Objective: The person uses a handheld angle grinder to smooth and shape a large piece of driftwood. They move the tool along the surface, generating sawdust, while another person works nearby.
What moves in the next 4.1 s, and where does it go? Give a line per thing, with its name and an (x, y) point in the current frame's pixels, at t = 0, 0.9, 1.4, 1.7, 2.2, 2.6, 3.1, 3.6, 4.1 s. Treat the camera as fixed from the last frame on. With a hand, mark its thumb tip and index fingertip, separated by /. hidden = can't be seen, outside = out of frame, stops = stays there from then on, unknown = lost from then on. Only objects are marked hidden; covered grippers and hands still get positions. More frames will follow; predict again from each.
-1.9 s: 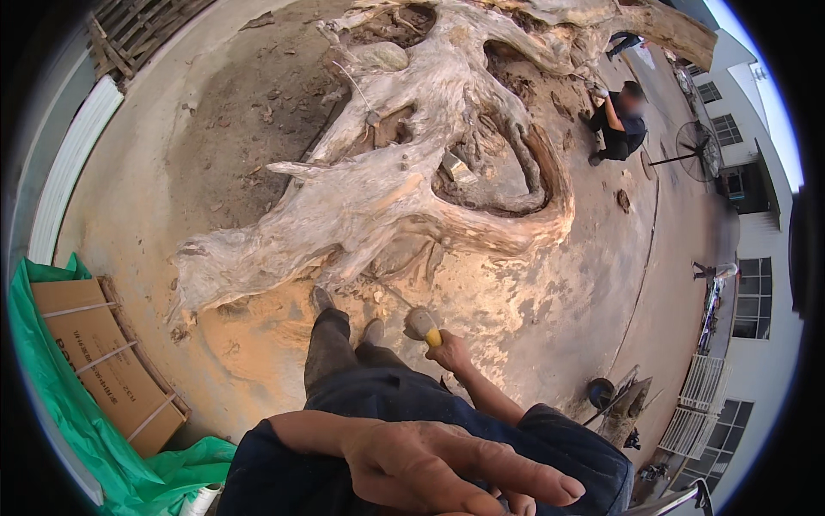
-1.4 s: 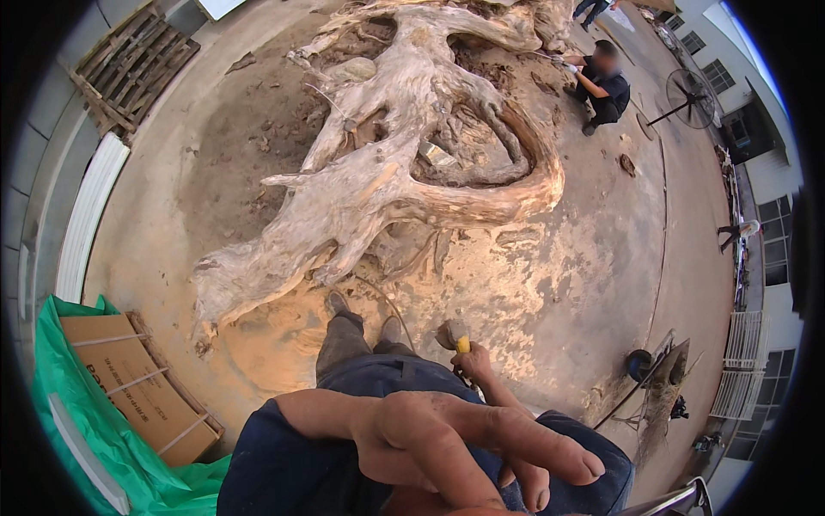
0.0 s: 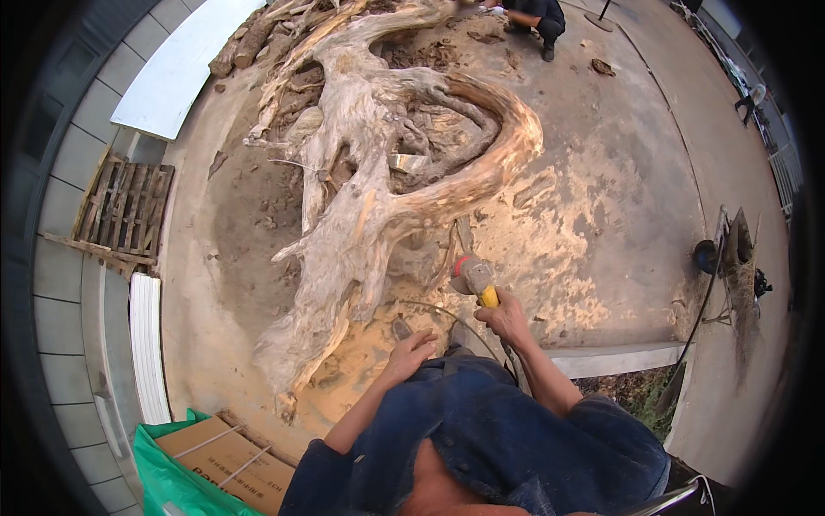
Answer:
yellow angle grinder: (480, 283) (558, 265) (551, 318) (543, 302) (536, 297) (538, 305) (530, 309) (537, 312) (538, 292)
black air hose: (458, 319) (460, 334) (426, 374) (437, 374) (482, 354) (475, 352) (485, 355) (491, 353) (476, 340)
left hand: (434, 345)/(430, 331) (422, 346)/(425, 335) (364, 426)/(364, 417) (391, 381)/(386, 349) (396, 485)/(456, 435) outside unknown
right hand: (481, 313)/(485, 300) (548, 267)/(544, 263) (544, 313)/(542, 313) (535, 299)/(532, 300) (527, 297)/(526, 297) (528, 301)/(526, 301) (523, 308)/(520, 308) (529, 308)/(527, 307) (531, 288)/(532, 287)

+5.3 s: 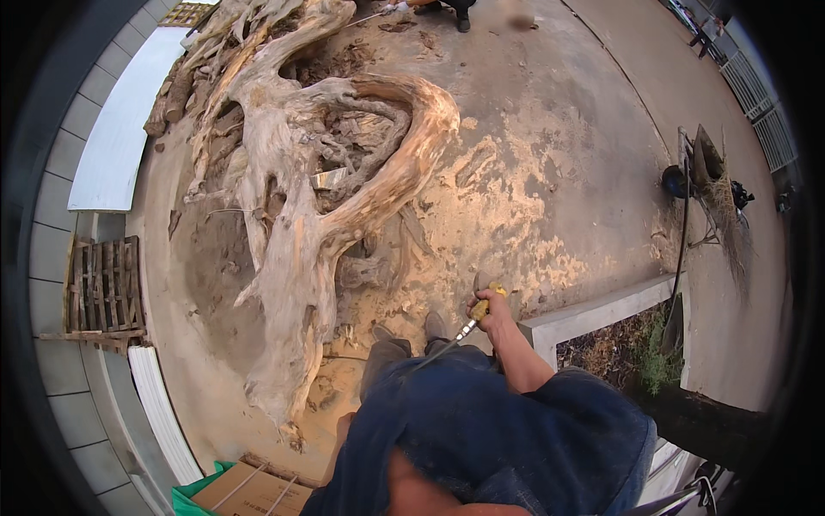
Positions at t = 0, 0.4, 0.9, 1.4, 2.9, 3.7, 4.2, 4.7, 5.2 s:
yellow angle grinder: (486, 297) (509, 309) (516, 302) (542, 254) (578, 142) (578, 130) (566, 124) (558, 113) (566, 112)
black air hose: (425, 361) (434, 359) (441, 353) (472, 315) (556, 209) (550, 216) (541, 214) (530, 218) (524, 220)
left hand: (365, 416)/(363, 417) (366, 414)/(365, 415) (368, 400)/(367, 401) (406, 348)/(404, 351) (537, 270)/(531, 279) (542, 267)/(536, 274) (533, 246)/(526, 245) (470, 225)/(457, 216) (446, 203)/(439, 194)
right hand: (479, 292)/(477, 293) (504, 303)/(500, 305) (511, 296)/(509, 297) (537, 249)/(532, 251) (574, 144)/(571, 146) (573, 130)/(571, 134) (561, 123)/(560, 127) (553, 114)/(553, 118) (562, 112)/(561, 116)

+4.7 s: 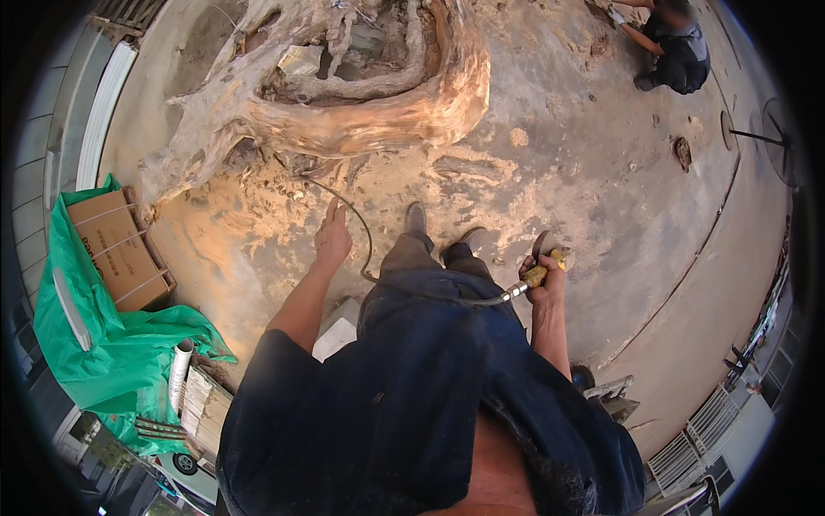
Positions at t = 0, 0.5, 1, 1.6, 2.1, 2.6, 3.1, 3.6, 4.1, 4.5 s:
yellow angle grinder: (545, 262) (549, 274) (543, 264) (539, 277) (539, 306) (544, 304) (542, 296) (523, 302) (509, 303) (511, 308)
black air hose: (387, 285) (380, 280) (382, 294) (415, 340) (418, 317) (418, 323) (407, 320) (393, 317) (373, 315) (371, 313)
left hand: (342, 230)/(343, 210) (352, 188)/(361, 173) (363, 246)/(361, 240) (391, 329)/(396, 322) (393, 311)/(395, 299) (401, 318)/(400, 308) (388, 325)/(386, 313) (374, 343)/(377, 337) (347, 339)/(352, 333) (361, 333)/(358, 316)
right hand: (540, 255)/(537, 256) (544, 269)/(541, 268) (537, 259)/(534, 256) (532, 272)/(529, 268) (543, 298)/(539, 295) (545, 296)/(542, 292) (541, 288)/(538, 286) (521, 294)/(519, 291) (506, 297)/(505, 296) (511, 299)/(508, 298)

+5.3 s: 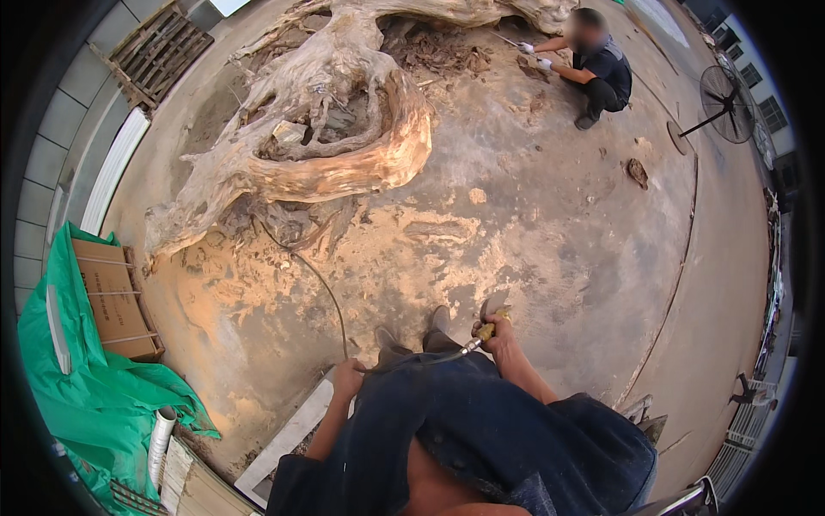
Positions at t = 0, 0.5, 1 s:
black air hose: (367, 370) (342, 381) (359, 378)
left hand: (356, 374)/(362, 366) (329, 384)/(324, 383) (348, 383)/(349, 376)
right hand: (485, 316)/(481, 318) (497, 314)/(494, 315) (499, 300)/(496, 302)

